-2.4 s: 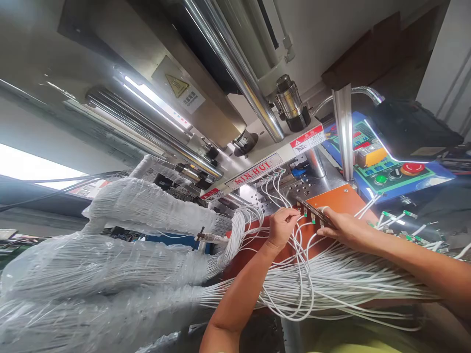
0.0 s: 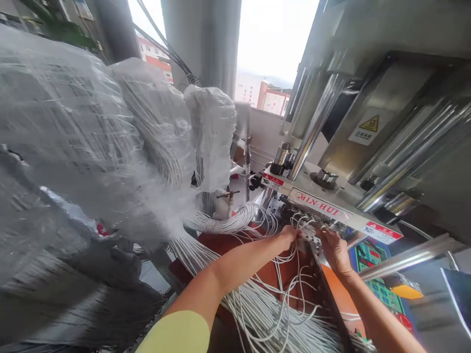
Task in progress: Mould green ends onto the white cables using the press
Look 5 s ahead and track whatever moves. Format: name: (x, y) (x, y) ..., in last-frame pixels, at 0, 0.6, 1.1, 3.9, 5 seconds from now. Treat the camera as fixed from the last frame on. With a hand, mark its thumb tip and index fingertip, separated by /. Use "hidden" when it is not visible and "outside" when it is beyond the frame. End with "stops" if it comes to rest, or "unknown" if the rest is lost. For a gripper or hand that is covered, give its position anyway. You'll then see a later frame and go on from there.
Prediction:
dark metal fixture bar: (325, 286) (325, 286) (325, 286) (325, 286) (318, 280)
dark metal fixture bar: hidden hidden (318, 235) hidden (345, 277)
bunch of white cables with green ends: (294, 289) (294, 289) (294, 289) (294, 289) (278, 310)
bunch of white cables with moulded ends: hidden (297, 236) (298, 228) (271, 227) hidden
right hand: (318, 234)/(313, 237) (355, 292)/(350, 281) (319, 232)/(322, 237) unknown

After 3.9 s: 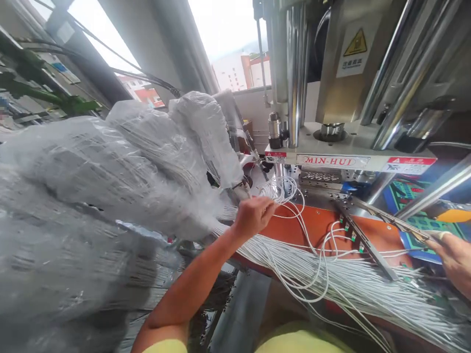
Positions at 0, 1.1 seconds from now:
dark metal fixture bar: (364, 240) (344, 229)
bunch of white cables with green ends: (325, 257) (313, 261)
left hand: (273, 202)/(272, 208) (334, 226)/(342, 220)

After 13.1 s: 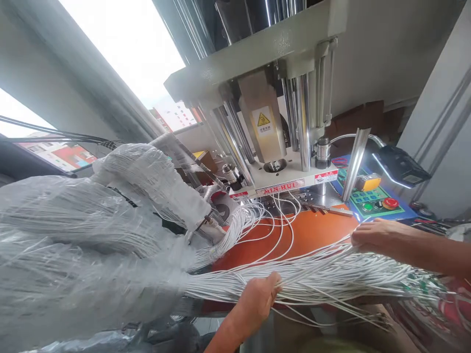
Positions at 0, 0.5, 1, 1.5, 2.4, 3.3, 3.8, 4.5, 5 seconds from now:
dark metal fixture bar: (327, 209) (327, 209) (327, 209) (327, 209) (319, 209) (320, 219) stops
bunch of white cables with green ends: (313, 267) (306, 262) (312, 257) (314, 255) (306, 265) (311, 281) (306, 275) (307, 264) (306, 266)

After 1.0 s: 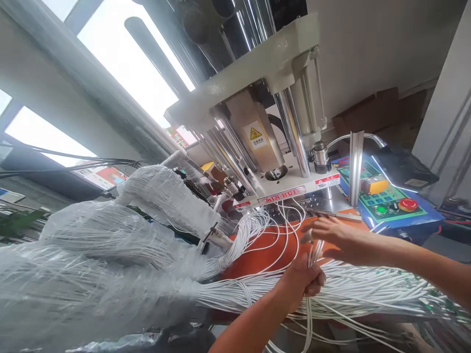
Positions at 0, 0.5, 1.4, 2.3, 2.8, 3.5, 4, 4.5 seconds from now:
dark metal fixture bar: (335, 215) (335, 215) (323, 216) (324, 226) stops
bunch of white cables with green ends: (312, 270) (315, 267) (309, 276) (313, 295) (310, 287) (309, 276) stops
left hand: (325, 264)/(327, 265) (323, 252)/(331, 261) (320, 239)/(319, 241) (323, 251)/(332, 251) (324, 248)/(329, 250) (307, 223)/(308, 224) (318, 239)/(316, 244) (323, 239)/(320, 245)
right hand: (320, 252)/(306, 248) (322, 230)/(310, 229) (342, 226)/(332, 221) (335, 248)/(321, 230) (328, 250)/(322, 231) (327, 245)/(325, 235) stops

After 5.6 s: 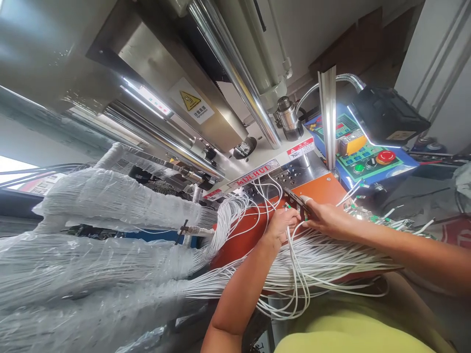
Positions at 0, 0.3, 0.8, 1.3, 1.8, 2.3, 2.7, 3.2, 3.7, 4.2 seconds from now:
bunch of white cables with green ends: (294, 260) (295, 257) (287, 255) (288, 252) (289, 252) (289, 253) (288, 252) stops
left hand: (301, 213)/(297, 217) (300, 211)/(298, 216) (286, 205)/(282, 210) (296, 206)/(293, 210) (295, 205)/(293, 207) (297, 201)/(291, 206) (280, 199)/(280, 204) (276, 198)/(278, 198) (283, 203)/(288, 200) (282, 201)/(287, 199)

